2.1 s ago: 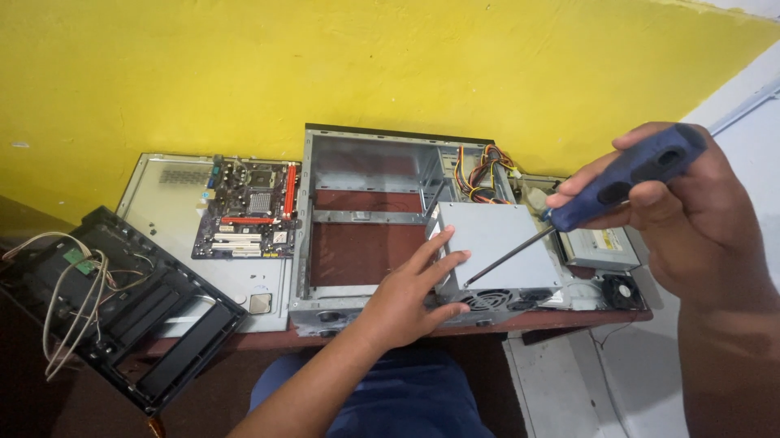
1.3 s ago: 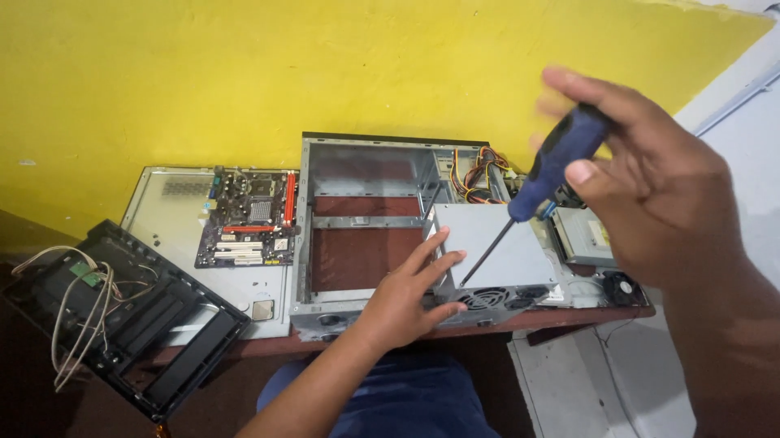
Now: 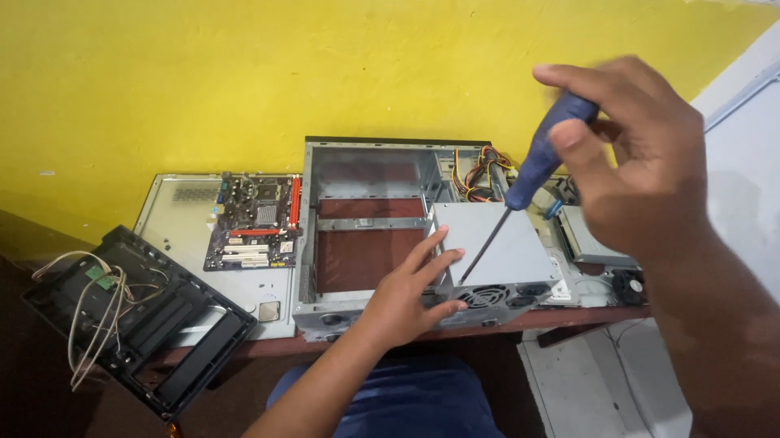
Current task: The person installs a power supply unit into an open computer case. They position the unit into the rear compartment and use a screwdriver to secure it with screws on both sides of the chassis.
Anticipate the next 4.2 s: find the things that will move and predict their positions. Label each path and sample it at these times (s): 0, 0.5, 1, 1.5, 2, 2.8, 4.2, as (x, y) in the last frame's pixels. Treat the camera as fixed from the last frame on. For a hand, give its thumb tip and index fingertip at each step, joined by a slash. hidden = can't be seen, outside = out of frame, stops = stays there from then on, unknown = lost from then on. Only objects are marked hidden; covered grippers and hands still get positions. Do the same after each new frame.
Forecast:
small metal screw: (459, 283) (460, 283) (471, 281) (478, 279) (481, 280) (473, 278) (476, 276)
right hand: (557, 121)/(545, 76) (579, 139)/(551, 66) (524, 159)/(550, 46) (508, 159)/(545, 91) (536, 131)/(541, 68) (558, 139)/(538, 67) (517, 150)/(550, 68)

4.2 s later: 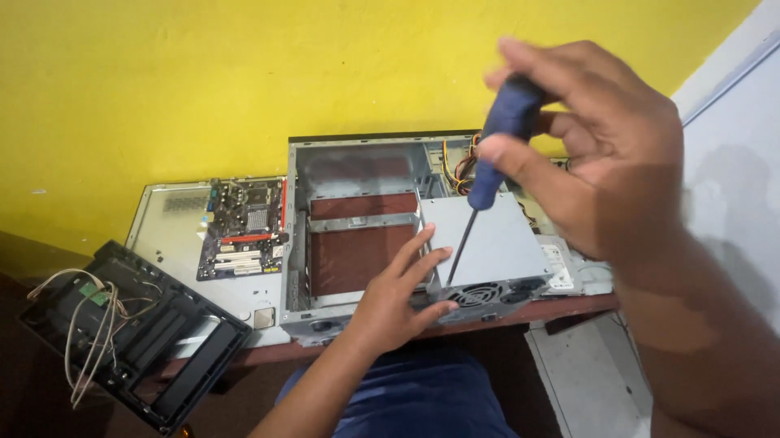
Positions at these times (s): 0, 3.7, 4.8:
blue-handled screwdriver: (490, 176) (571, 328) (514, 339)
left hand: (453, 306)/(452, 253) (261, 323)/(253, 321) (344, 329)/(343, 320)
right hand: (486, 146)/(511, 52) (649, 314)/(624, 291) (558, 335)/(544, 322)

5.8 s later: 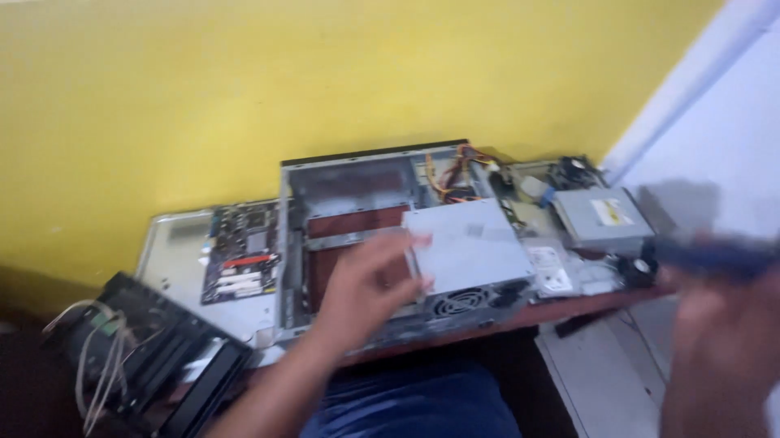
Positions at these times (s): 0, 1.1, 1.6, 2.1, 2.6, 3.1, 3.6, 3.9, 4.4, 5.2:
blue-handled screwdriver: (682, 254) (572, 105) (566, 103) (566, 104) (571, 107) (571, 110) (559, 101) (559, 102) (561, 103) (571, 104)
left hand: (432, 282)/(429, 239) (506, 246)/(468, 191) (507, 245)/(468, 192) (506, 246)/(469, 192) (505, 245)/(470, 193) (506, 246)/(471, 194) (505, 247)/(471, 193) (506, 247)/(471, 193) (507, 247)/(470, 194) (476, 207)/(476, 203)
right hand: (774, 258)/(769, 238) (605, 57)/(612, 43) (597, 58)/(603, 38) (595, 60)/(603, 40) (603, 68)/(609, 42) (607, 68)/(611, 45) (588, 56)/(593, 29) (586, 56)/(592, 32) (588, 57)/(593, 34) (613, 50)/(617, 29)

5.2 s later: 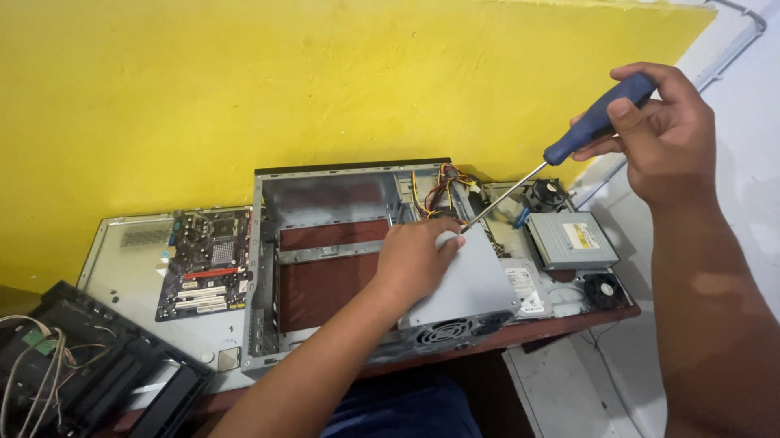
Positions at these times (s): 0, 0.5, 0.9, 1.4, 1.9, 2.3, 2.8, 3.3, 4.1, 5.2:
blue-handled screwdriver: (564, 146) (566, 148) (564, 152) (559, 153) (558, 158) (560, 161) (573, 140) (555, 143) (552, 141) (549, 140)
small metal screw: (462, 231) (462, 232) (461, 233) (460, 234) (460, 235) (460, 234) (481, 217) (472, 228) stops
right hand: (610, 100)/(613, 79) (610, 103)/(612, 82) (610, 107)/(613, 84) (595, 111)/(604, 97) (597, 121)/(605, 95) (597, 125)/(608, 99) (611, 98)/(621, 76) (585, 100)/(591, 77) (581, 99)/(587, 76) (576, 99)/(581, 69)

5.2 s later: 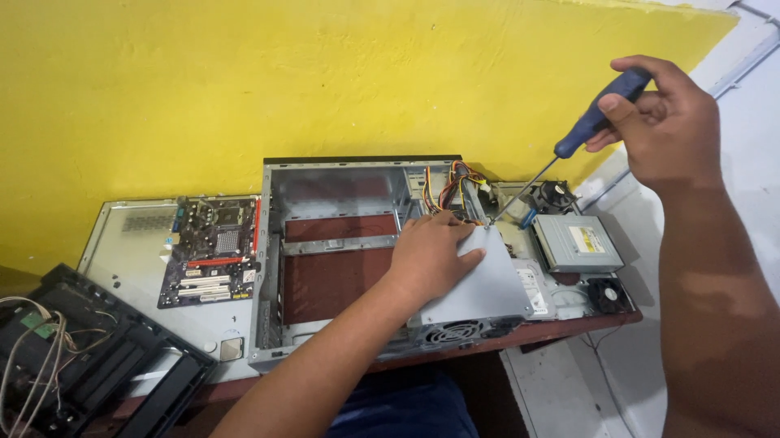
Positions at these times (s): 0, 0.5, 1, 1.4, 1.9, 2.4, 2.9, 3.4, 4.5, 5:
blue-handled screwdriver: (573, 141) (587, 155) (589, 157) (587, 159) (591, 174) (600, 159) (584, 154) (572, 148) (544, 128) (545, 128)
small metal screw: (489, 225) (472, 233) (473, 233) (473, 232) (470, 234) (484, 227) (488, 230) (486, 228) (488, 227) (494, 227)
left hand: (485, 250)/(473, 228) (478, 237)/(472, 235) (476, 237)/(473, 234) (475, 237)/(472, 234) (471, 237)/(471, 243) (489, 254)/(476, 226) stops
right hand: (604, 101)/(611, 70) (641, 111)/(647, 85) (640, 114)/(645, 91) (642, 122)/(645, 96) (656, 148)/(655, 104) (661, 129)/(667, 82) (632, 119)/(637, 73) (615, 112)/(617, 64) (563, 75)/(569, 34) (568, 79)/(563, 29)

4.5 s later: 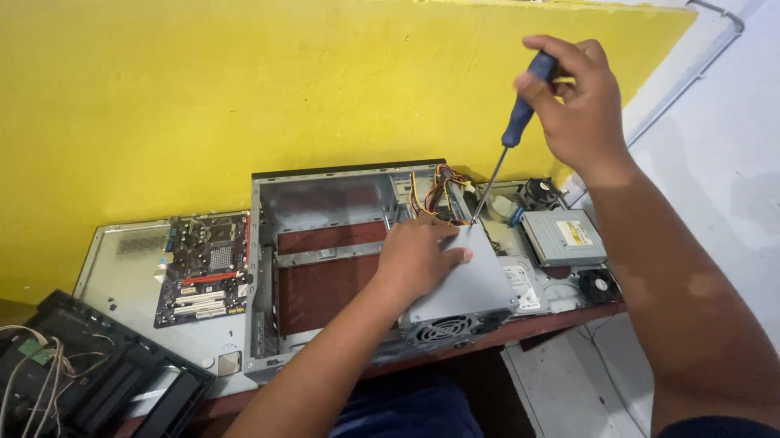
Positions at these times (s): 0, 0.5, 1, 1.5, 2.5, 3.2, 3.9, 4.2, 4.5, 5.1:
left hand: (473, 252)/(457, 229) (472, 252)/(460, 230) (487, 265)/(458, 234) (501, 289)/(460, 233) (500, 287)/(461, 232) stops
right hand: (527, 77)/(530, 39) (532, 81)/(523, 35) (509, 98)/(505, 37) (495, 97)/(504, 46) (514, 81)/(522, 52) (510, 78)/(525, 57) (511, 88)/(528, 57) (528, 87)/(528, 43) (541, 97)/(533, 37) (503, 105)/(517, 35)

